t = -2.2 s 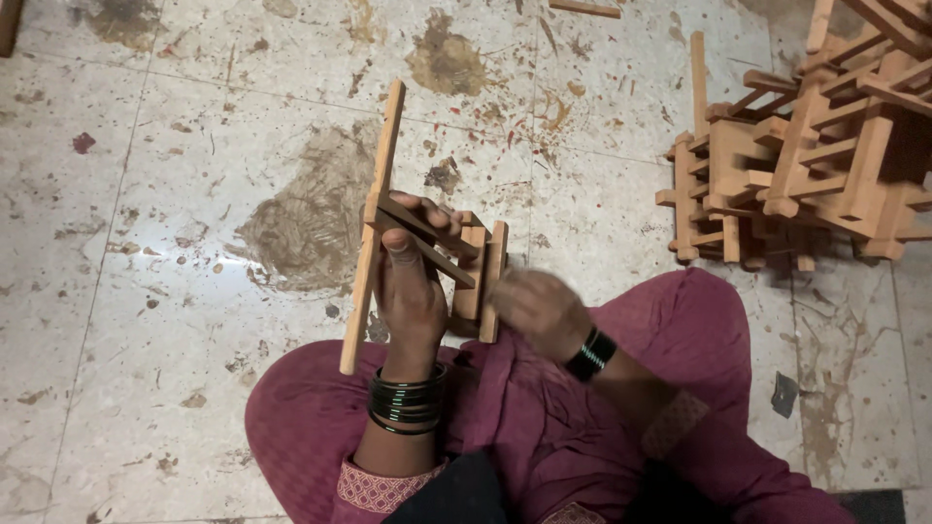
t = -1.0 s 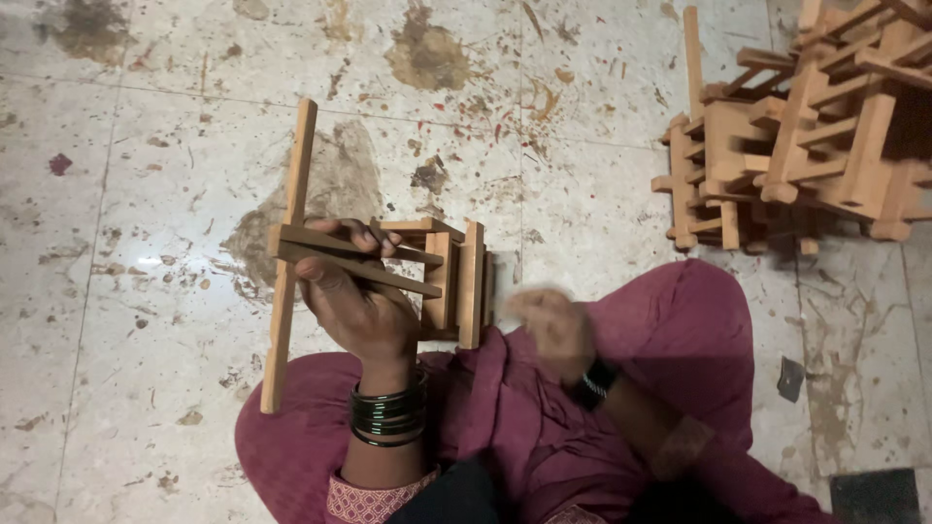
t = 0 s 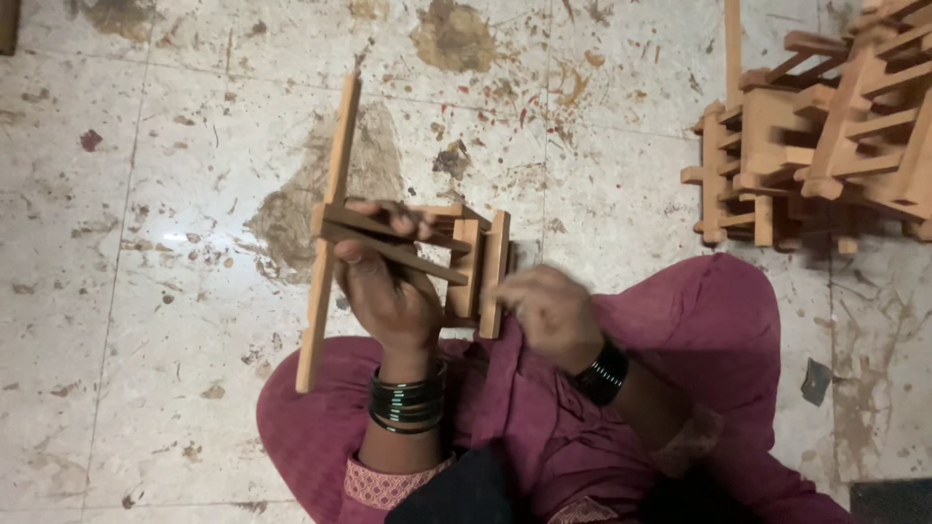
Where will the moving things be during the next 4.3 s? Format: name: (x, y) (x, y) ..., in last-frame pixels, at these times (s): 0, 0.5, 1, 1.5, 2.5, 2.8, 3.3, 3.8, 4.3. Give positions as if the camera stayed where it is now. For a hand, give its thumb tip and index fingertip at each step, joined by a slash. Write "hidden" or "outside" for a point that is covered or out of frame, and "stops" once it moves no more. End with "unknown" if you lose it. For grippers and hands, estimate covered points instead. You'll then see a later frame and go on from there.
wooden toy cart: (446, 262) (443, 255) (401, 232) (447, 271) (544, 356) (519, 344) (537, 329) (542, 332) (548, 333)
small piece of sandpaper: (491, 294) (481, 276) (468, 253) (451, 224) (693, 287) (726, 305) (715, 313) (704, 320) (692, 329)
left hand: (336, 254)/(382, 209) (362, 251)/(406, 207) (383, 244)/(410, 169) (360, 263)/(400, 175) (570, 375)/(559, 313) (512, 350)/(527, 305) (586, 355)/(594, 322) (587, 357)/(595, 321) (577, 343)/(583, 306)
right hand: (523, 287)/(490, 282) (482, 300)/(468, 295) (468, 241)/(432, 230) (499, 242)/(472, 231) (685, 294)/(694, 274) (715, 307)/(718, 297) (654, 445)/(642, 423) (634, 422)/(632, 399) (681, 334)/(702, 322)

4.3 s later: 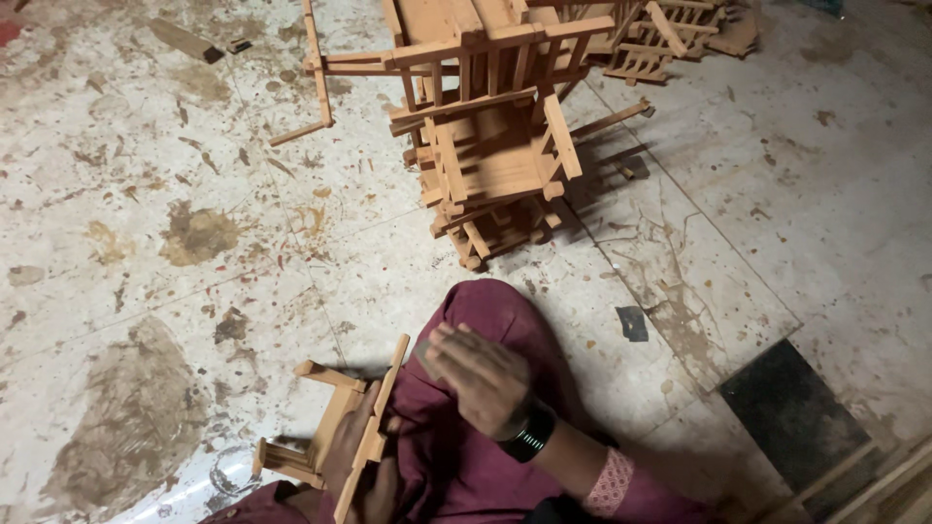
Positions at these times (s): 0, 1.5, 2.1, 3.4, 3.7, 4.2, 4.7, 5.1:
wooden toy cart: (347, 425) (342, 426) (344, 429) (347, 433) (334, 428) (281, 409) (254, 421) (264, 393)
small piece of sandpaper: (427, 357) hidden hidden hidden (429, 401) (409, 403) (399, 361) (345, 410)
left hand: (378, 418)/(371, 383) (391, 408)/(383, 368) (404, 404)/(395, 363) (406, 437)/(395, 398) (350, 471)/(358, 411) (130, 448)/(223, 421) (23, 492)/(61, 443) (183, 364)/(215, 361)
right hand: (425, 365)/(427, 348) (398, 415)/(376, 396) (397, 403)/(382, 390) (417, 390)/(397, 372) (446, 387)/(417, 370) (428, 396)/(400, 387) (391, 362)/(380, 354) (337, 409)/(323, 414)

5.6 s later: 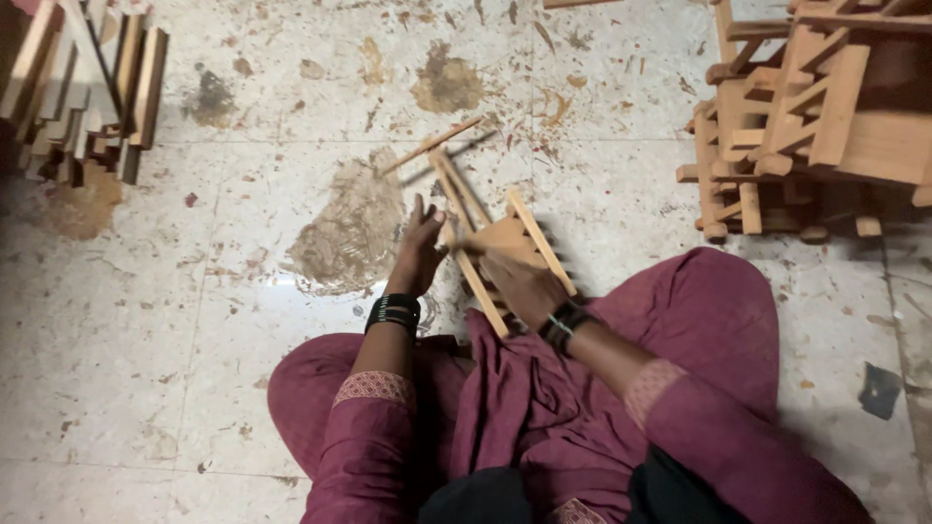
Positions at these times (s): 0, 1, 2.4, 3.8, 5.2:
wooden toy cart: (488, 240) (503, 219) (506, 223) (513, 229) (524, 235)
left hand: (443, 208)/(416, 189) (497, 214)/(473, 187) (486, 227)/(469, 205) (495, 234)/(467, 207) (496, 238)/(472, 211)
right hand: (489, 279)/(483, 258) (495, 260)/(492, 215) (483, 271)/(485, 234) (507, 269)/(499, 229) (531, 313)/(518, 271)

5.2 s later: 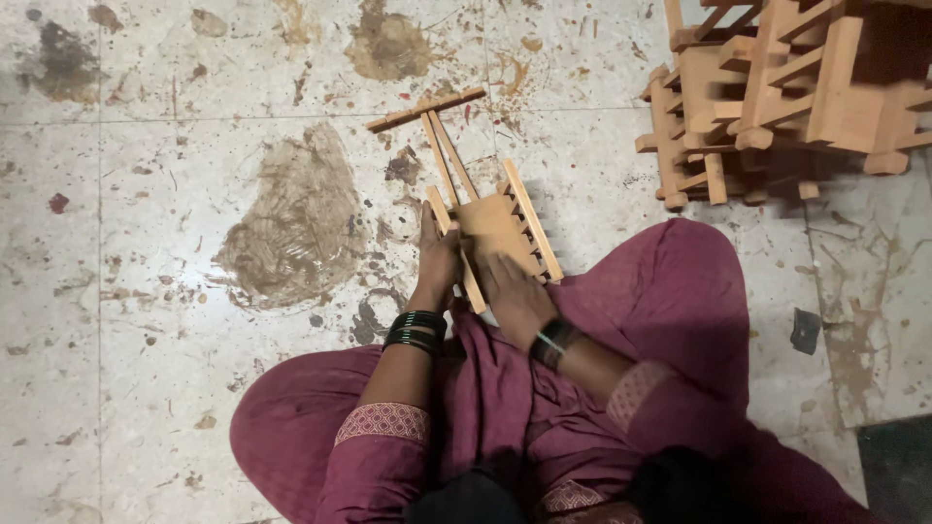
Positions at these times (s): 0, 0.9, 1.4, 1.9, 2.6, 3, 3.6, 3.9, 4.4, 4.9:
wooden toy cart: (486, 215) (477, 220) (486, 220) (477, 219) (454, 216) (448, 207) (453, 224) (448, 233) (461, 238) (458, 239)
left hand: (459, 221)/(426, 192) (484, 228)/(444, 185) (486, 228)/(453, 182) (465, 217)/(437, 178) (423, 218)/(403, 181) (488, 263)/(462, 208) (462, 258)/(459, 245) (460, 269)/(458, 251) (468, 280)/(453, 266) (470, 276)/(453, 269)
right hand: (501, 296)/(483, 254) (488, 225)/(486, 208) (535, 192)/(515, 175) (550, 244)/(529, 224) (547, 253)/(534, 232) (536, 224)/(523, 222) (512, 187)/(493, 171) (520, 177)/(510, 155) (507, 194)/(495, 172) (473, 250)/(462, 204)

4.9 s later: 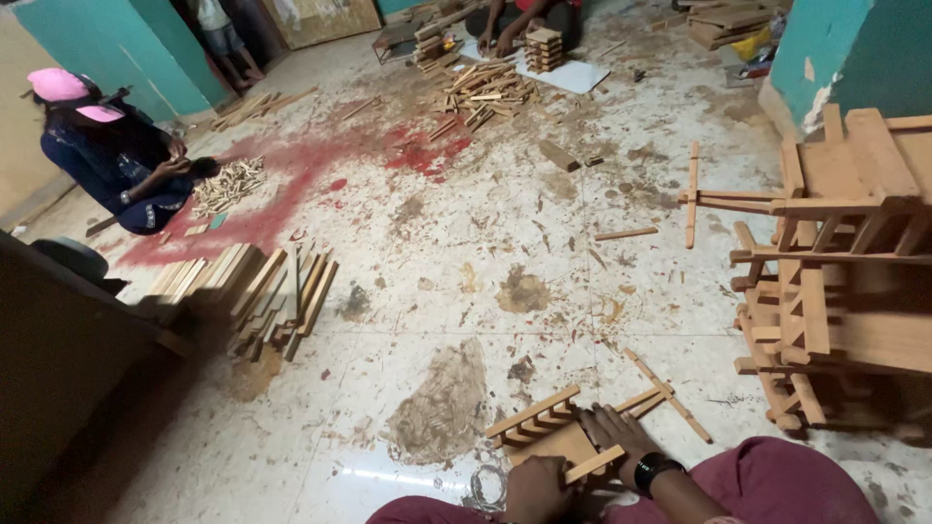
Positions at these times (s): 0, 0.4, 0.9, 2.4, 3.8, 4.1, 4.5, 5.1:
wooden toy cart: (571, 442) (571, 441) (572, 438) (571, 439) (597, 482) (632, 522) (634, 511) (633, 513)
left hand: (581, 482)/(567, 473) (575, 481)/(568, 473) (582, 480)/(566, 471) (583, 479)/(565, 472) outside/(555, 507) outside outside outside
right hand: (593, 462)/(583, 414) (629, 452)/(605, 402) (632, 441)/(611, 399) (626, 418)/(625, 418) outside outside (835, 496)/(796, 474) outside/(827, 503)

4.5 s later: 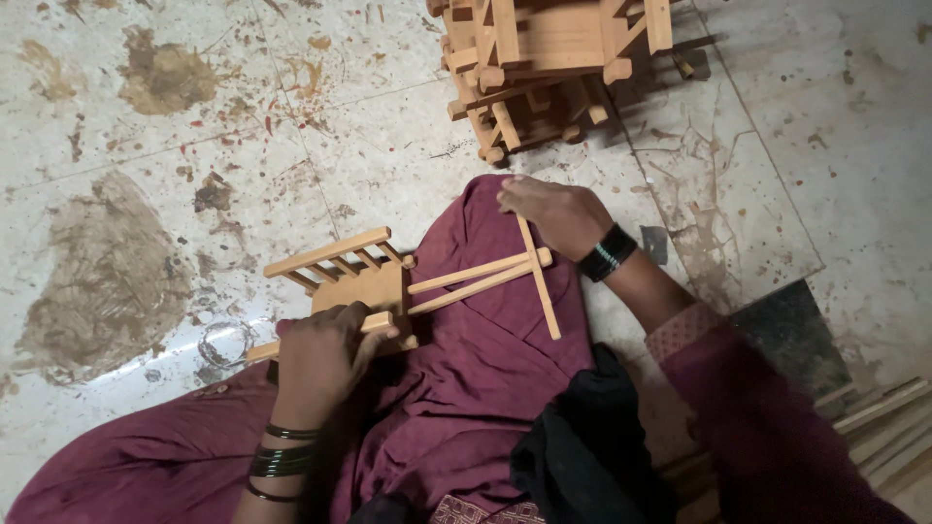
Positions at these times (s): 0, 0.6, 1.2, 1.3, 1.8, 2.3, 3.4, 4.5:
wooden toy cart: (386, 294) (386, 296) (381, 296) (374, 305) (351, 291) (341, 293) (315, 296) (396, 299)
small piece of sandpaper: hidden hidden hidden (580, 269) hidden hidden (447, 161) (440, 254)
left hand: (396, 329)/(365, 318) (389, 334)/(365, 324) (363, 314)/(342, 307) (323, 295)/(328, 301) (297, 234)/(288, 268) (291, 228)/(291, 265) (227, 254)/(241, 290) (370, 261)/(351, 283)
right hand: (532, 206)/(506, 200) (563, 223)/(527, 215) (601, 346)/(573, 332) (612, 278)/(585, 257) (499, 182)/(482, 162) (485, 213)/(483, 184) (451, 174)/(454, 139) (451, 266)/(438, 252)

